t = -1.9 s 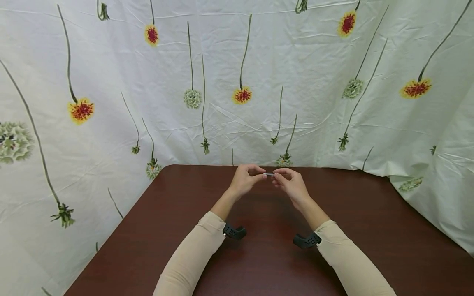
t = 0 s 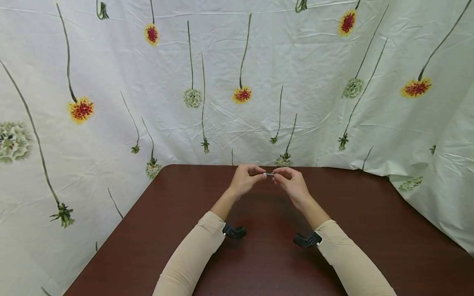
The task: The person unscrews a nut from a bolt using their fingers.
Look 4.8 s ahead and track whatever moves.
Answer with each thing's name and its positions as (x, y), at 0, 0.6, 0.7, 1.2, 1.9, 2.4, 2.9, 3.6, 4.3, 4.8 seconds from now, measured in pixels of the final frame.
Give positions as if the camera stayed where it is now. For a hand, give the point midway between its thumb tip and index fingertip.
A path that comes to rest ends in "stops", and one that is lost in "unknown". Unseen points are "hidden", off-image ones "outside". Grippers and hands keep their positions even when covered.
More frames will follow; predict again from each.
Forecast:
small metal bolt: (270, 174) (270, 173) (270, 173) (270, 174) (270, 174) (270, 173) (270, 173) (270, 172) (264, 189) (265, 198)
small metal nut: (275, 174) (276, 173) (276, 173) (275, 174) (275, 174) (275, 174) (275, 174) (276, 172) (279, 190) (278, 197)
left hand: (257, 174) (257, 174) (257, 173) (257, 173) (257, 173) (257, 173) (257, 173) (256, 173) (251, 190) (251, 197)
right hand: (265, 173) (264, 172) (265, 171) (266, 171) (266, 171) (265, 172) (266, 171) (266, 171) (268, 190) (268, 197)

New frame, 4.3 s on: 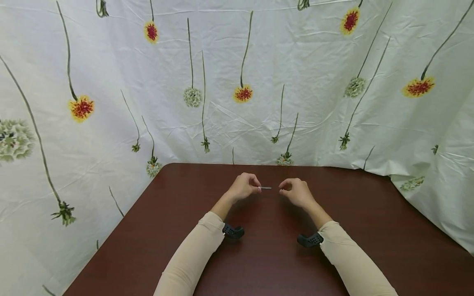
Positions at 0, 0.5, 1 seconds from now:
small metal bolt: (265, 188) (265, 197) (266, 198)

